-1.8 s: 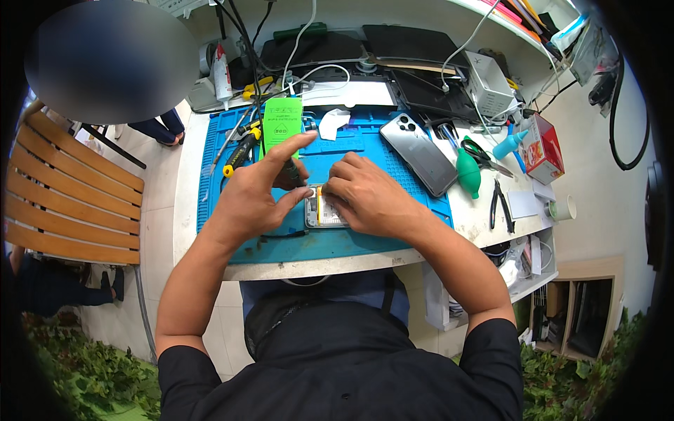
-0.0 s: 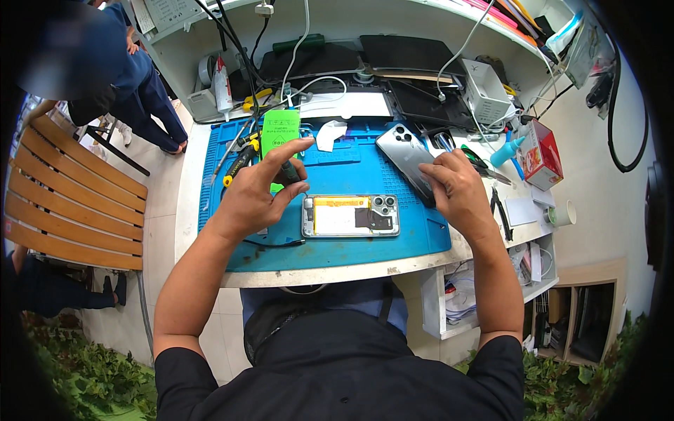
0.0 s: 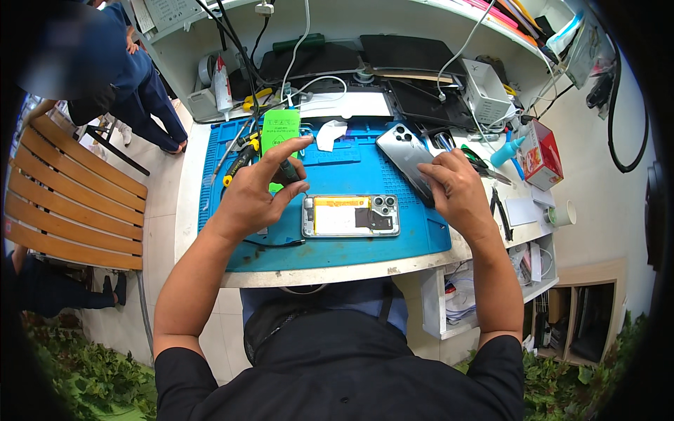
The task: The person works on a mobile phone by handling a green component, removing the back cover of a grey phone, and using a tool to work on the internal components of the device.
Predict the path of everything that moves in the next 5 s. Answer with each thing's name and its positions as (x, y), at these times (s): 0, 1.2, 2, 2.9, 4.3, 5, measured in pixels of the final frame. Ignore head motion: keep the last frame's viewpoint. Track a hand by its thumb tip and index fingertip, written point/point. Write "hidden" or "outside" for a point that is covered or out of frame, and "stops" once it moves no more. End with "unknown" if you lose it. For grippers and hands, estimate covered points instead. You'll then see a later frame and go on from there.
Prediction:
left hand: (305, 190)/(307, 139) (312, 184)/(325, 144) (308, 183)/(319, 142) (313, 187)/(304, 132) (309, 183)/(325, 139) (310, 182)/(301, 125)
right hand: (431, 178)/(424, 168) (372, 209)/(363, 201) (338, 211)/(328, 202) (335, 204)/(335, 196) (338, 202)/(335, 198) (324, 202)/(322, 194)

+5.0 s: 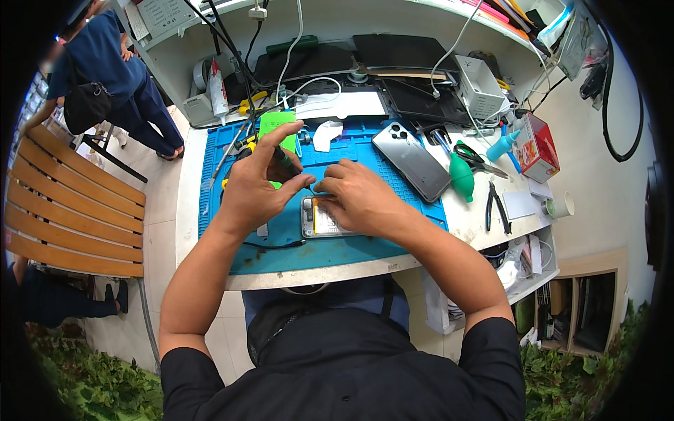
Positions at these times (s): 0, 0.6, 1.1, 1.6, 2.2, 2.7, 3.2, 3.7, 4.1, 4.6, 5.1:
black and green precision screwdriver: (285, 164) (286, 178) (297, 188) (301, 183) (299, 180) (295, 181) (295, 180) (277, 170) stops
left hand: (309, 183)/(299, 127) (312, 196)/(308, 141) (310, 204)/(326, 161) (310, 200)/(325, 158) (311, 196)/(330, 156) (305, 201)/(324, 154) (308, 203)/(321, 149) (300, 186)/(286, 130) (299, 183)/(291, 133) (297, 184)/(287, 133) (300, 182)/(274, 129)
right hand: (323, 203)/(321, 195) (388, 163)/(394, 168) (424, 168)/(420, 160) (425, 167)/(417, 159) (346, 213)/(331, 204) (340, 213)/(327, 204) (331, 211)/(323, 205) (313, 209)/(317, 201) (393, 160)/(401, 161) (421, 167)/(417, 163) (322, 206)/(326, 197)

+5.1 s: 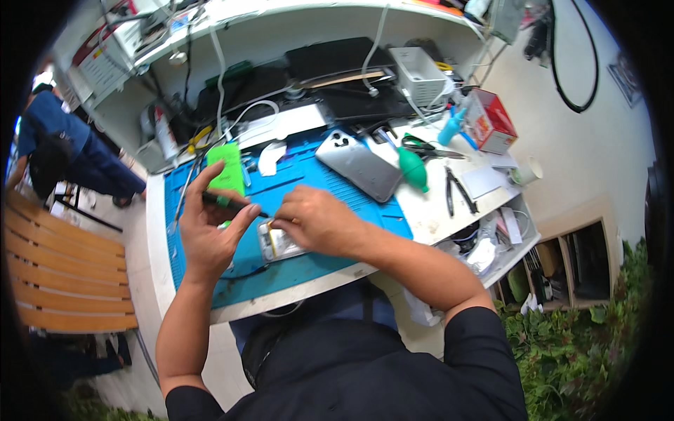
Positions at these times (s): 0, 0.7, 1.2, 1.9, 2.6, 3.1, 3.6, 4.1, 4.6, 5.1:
black and green precision screwdriver: (224, 202) (222, 232) (226, 276) (225, 232) (236, 236) (257, 232) (250, 235) (237, 235) (235, 234) (230, 239)
opened phone with exposed battery: (301, 234) (301, 234) (303, 232) (293, 228) (279, 235) (308, 223) (309, 219) (295, 230) stops
left hand: (251, 211)/(216, 165) (237, 247)/(236, 217) (239, 281)/(232, 276) (249, 243)/(214, 190) (263, 247)/(259, 207) (272, 239)/(275, 201) (261, 235)/(265, 193) (255, 248)/(251, 208) (255, 248)/(239, 195) (257, 247)/(231, 198)
right hand: (278, 229)/(280, 219) (333, 216)/(324, 180) (308, 252)/(288, 219) (299, 248)/(280, 225) (292, 250)/(276, 227) (275, 243)/(277, 231) (273, 241)/(265, 227) (294, 246)/(288, 240) (287, 249)/(278, 241) (315, 203)/(322, 198)

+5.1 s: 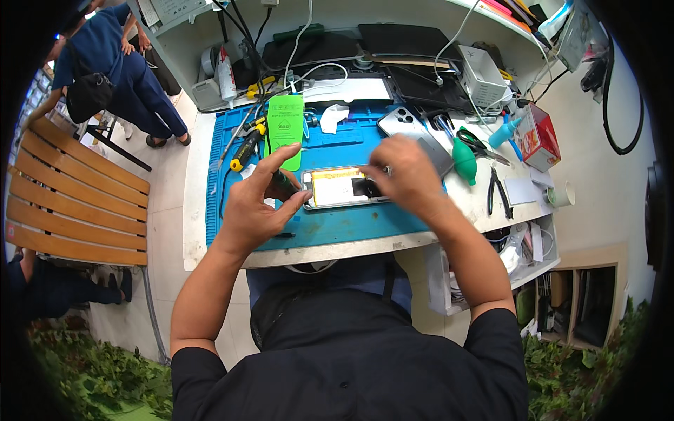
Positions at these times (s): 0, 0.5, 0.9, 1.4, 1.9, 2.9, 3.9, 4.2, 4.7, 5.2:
black and green precision screwdriver: (281, 184) (284, 187) (282, 186) (298, 192) (303, 190) (302, 181) (267, 170) (260, 168) (229, 180) (213, 189)
opened phone with exposed battery: (347, 186) (347, 186) (347, 186) (346, 189) (346, 188) (348, 188) (348, 187) (348, 187) (349, 188) (351, 162)
left hand: (305, 198)/(293, 144) (310, 199)/(298, 152) (309, 201)/(298, 149) (310, 210)/(317, 164) (318, 204)/(329, 170) (310, 204)/(324, 161) (298, 182)/(265, 135) (292, 181)/(258, 135) (261, 185)/(219, 144) (250, 190)/(203, 152)
right hand: (368, 170)/(376, 166) (427, 151)/(424, 143) (406, 159)/(398, 146) (340, 210)/(324, 177) (341, 208)/(325, 176) (342, 210)/(328, 179) (367, 176)/(372, 172) (433, 148)/(433, 142) (341, 204)/(333, 167) (355, 147)/(355, 119)

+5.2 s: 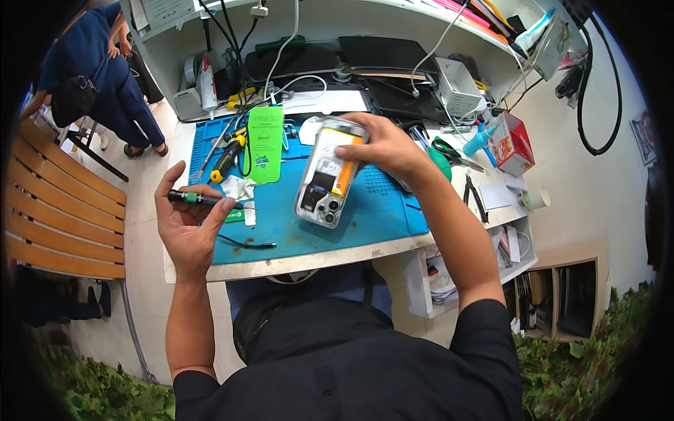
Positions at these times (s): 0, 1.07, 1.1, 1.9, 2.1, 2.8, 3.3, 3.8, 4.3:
black and green precision screwdriver: (196, 199) (289, 192) (289, 192) (302, 195) (304, 194) (308, 191) (283, 182) stops
opened phone with exposed battery: (331, 173) (333, 200) stops
left hand: (232, 200)/(187, 162) (308, 205)/(298, 153) (307, 205)/(298, 153) (311, 209)/(330, 169) (313, 208)/(331, 168) (310, 210)/(334, 166) (309, 200)/(298, 145) (309, 195)/(300, 146) (310, 191)/(299, 144)
right hand: (335, 158)/(334, 131) (346, 225)/(365, 179) (346, 226)/(361, 180) (336, 224)/(336, 186) (336, 224)/(338, 187) (327, 232)/(323, 206) (320, 227)/(321, 208) (399, 167)/(398, 161) (405, 170)/(396, 160)

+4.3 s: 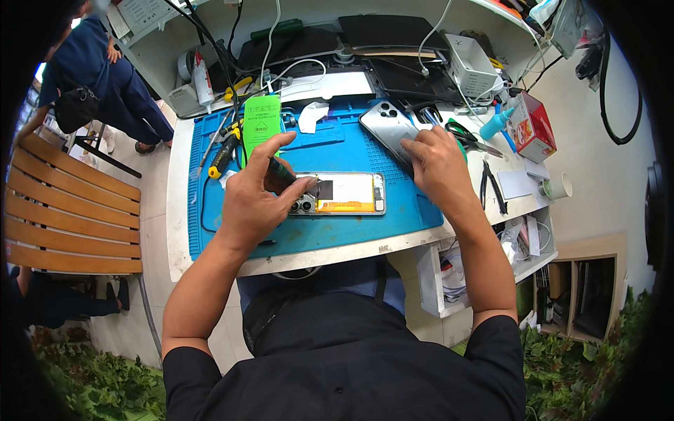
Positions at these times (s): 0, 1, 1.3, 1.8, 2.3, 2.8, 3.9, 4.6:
black and green precision screwdriver: (282, 172) (302, 169) (304, 168) (303, 176) (268, 160) (261, 168) (276, 168) (278, 169)
left hand: (309, 184)/(292, 135) (309, 194)/(333, 145) (309, 191)/(338, 141) (307, 199)/(332, 144) (296, 180)/(274, 116) (285, 183)/(268, 128) (297, 188)/(300, 139) (288, 184)/(305, 134)
right hand: (415, 155)/(405, 144) (343, 212)/(339, 184) (343, 211)/(340, 185) (336, 203)/(330, 189) (339, 193)/(343, 188) (418, 154)/(414, 150) (337, 201)/(332, 175) (329, 219)/(322, 176)

